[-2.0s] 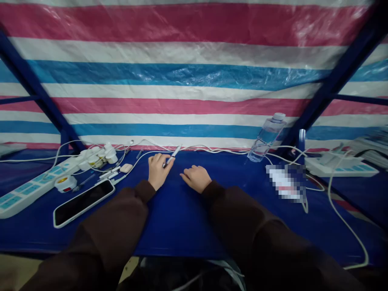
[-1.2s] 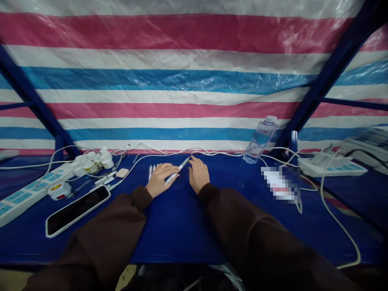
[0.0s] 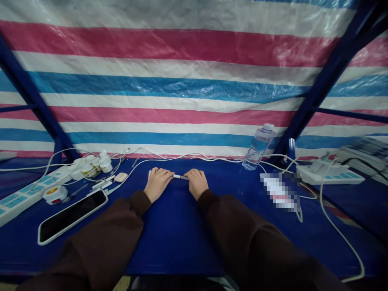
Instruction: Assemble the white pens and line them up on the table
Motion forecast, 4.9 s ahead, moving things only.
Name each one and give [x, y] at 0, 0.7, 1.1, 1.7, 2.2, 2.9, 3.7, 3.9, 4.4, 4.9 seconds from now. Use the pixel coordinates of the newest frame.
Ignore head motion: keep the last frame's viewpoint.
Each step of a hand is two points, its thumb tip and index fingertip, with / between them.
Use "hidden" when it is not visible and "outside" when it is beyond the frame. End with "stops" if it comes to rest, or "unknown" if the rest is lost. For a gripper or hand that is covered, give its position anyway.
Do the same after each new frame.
white pen with grey grip: [178, 177] [178, 174] [179, 175] [177, 176] [181, 177] [180, 176] [179, 175] [179, 175] [173, 172] [162, 169]
left hand: [173, 176]/[175, 174] [174, 176]/[176, 174] [174, 177]/[177, 175] [175, 178]/[176, 177] [175, 178]/[179, 176] [175, 177]/[177, 175] [174, 177]/[176, 174] [175, 177]/[176, 176] [171, 173]/[173, 171] [165, 166]/[161, 166]
right hand: [190, 177]/[183, 177] [191, 177]/[184, 171] [190, 176]/[185, 174] [187, 177]/[183, 175] [193, 165]/[192, 178] [188, 169]/[188, 171] [189, 177]/[182, 173] [190, 176]/[184, 175] [197, 175]/[188, 171] [196, 169]/[197, 166]

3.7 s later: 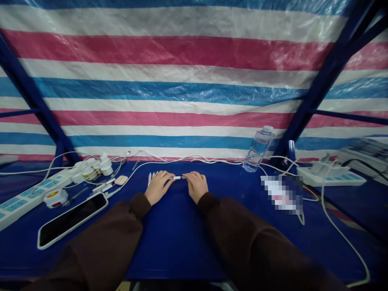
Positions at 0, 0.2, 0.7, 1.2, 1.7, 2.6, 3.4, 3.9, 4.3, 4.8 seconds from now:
white pen with grey grip: [179, 178] [179, 178] [173, 174] [163, 172] [162, 173] [163, 169] [167, 173] [173, 174] [175, 177] [177, 179]
left hand: [174, 179]/[176, 177] [175, 180]/[176, 179] [171, 176]/[173, 174] [165, 169]/[162, 169] [165, 169]/[162, 169] [166, 170]/[163, 168] [168, 175]/[168, 172] [169, 176]/[170, 173] [171, 177]/[172, 175] [173, 179]/[173, 177]
right hand: [189, 180]/[182, 176] [190, 179]/[184, 178] [197, 178]/[188, 173] [196, 171]/[197, 168] [195, 171]/[198, 169] [193, 172]/[197, 170] [191, 176]/[190, 173] [184, 177]/[185, 175] [184, 179]/[183, 177] [190, 172]/[188, 184]

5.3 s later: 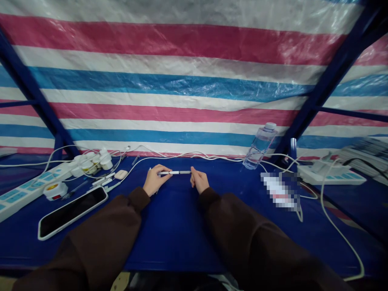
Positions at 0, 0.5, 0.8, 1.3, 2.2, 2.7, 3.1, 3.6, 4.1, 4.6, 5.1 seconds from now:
white pen with grey grip: [176, 172] [176, 174] [177, 174] [177, 174] [178, 177] [193, 170] [196, 171] [196, 172] [197, 173] [198, 173] [199, 174]
left hand: [172, 173]/[172, 172] [172, 174]/[172, 172] [172, 174]/[173, 173] [172, 174]/[173, 173] [174, 178]/[177, 177] [171, 171]/[168, 160] [169, 171]/[169, 163] [169, 171]/[170, 166] [164, 174]/[161, 166] [164, 175]/[160, 169] [161, 174]/[159, 172]
right hand: [191, 167]/[195, 181] [190, 167]/[193, 178] [192, 167]/[192, 178] [191, 167]/[194, 180] [183, 179]/[176, 174] [187, 172]/[205, 156] [194, 167]/[206, 157] [195, 167]/[206, 157] [195, 167]/[208, 157] [194, 168]/[205, 158] [196, 168]/[205, 156]

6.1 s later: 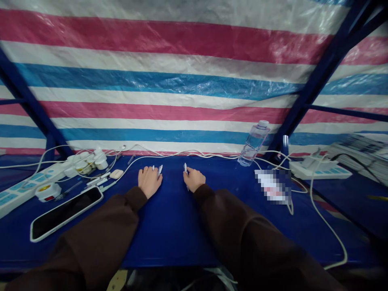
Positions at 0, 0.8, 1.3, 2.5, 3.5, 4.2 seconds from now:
white pen with grey grip: [186, 176] [185, 187] stops
white pen with grey grip: [159, 172] [167, 167] [167, 164] [168, 175] [173, 171] [173, 173]
left hand: [162, 174]/[157, 175] [168, 170]/[165, 172] [166, 168]/[164, 168] [172, 174]/[173, 173] [166, 171]/[169, 168] [172, 175]/[169, 172]
right hand: [185, 172]/[185, 173] [185, 168]/[186, 173] [184, 174]/[185, 173] [183, 172]/[179, 169] [183, 172]/[181, 172] [182, 174]/[177, 172]

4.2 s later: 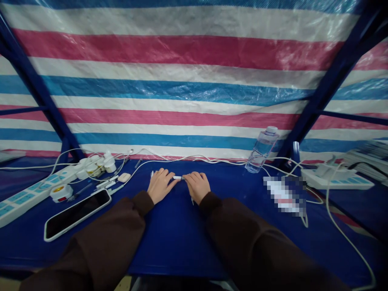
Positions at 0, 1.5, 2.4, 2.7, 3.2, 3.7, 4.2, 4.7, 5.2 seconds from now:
white pen with grey grip: [179, 178] [177, 178] [178, 180] [177, 179] [177, 180] [173, 177] stops
left hand: [179, 180]/[175, 177] [178, 180]/[173, 179] [180, 181]/[173, 181] [179, 180]/[171, 181] [178, 179]/[169, 188] [175, 173]/[168, 185] [170, 169]/[170, 168] stops
right hand: [188, 180]/[183, 177] [186, 179]/[183, 178] [189, 180]/[183, 180] [185, 181]/[181, 176] [189, 180]/[184, 179] [195, 177]/[187, 173] [197, 170]/[199, 165] [196, 171]/[200, 166] [194, 171]/[197, 168]

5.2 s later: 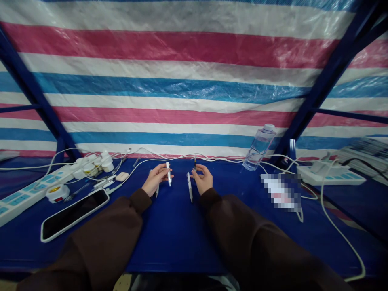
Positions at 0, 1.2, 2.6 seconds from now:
white pen with grey grip: [169, 175] [172, 176] [176, 177]
left hand: [170, 169]/[169, 165] [175, 177]/[175, 174] [174, 177]/[178, 175]
right hand: [192, 170]/[196, 166] [195, 175]/[190, 172] [183, 179]/[181, 177]

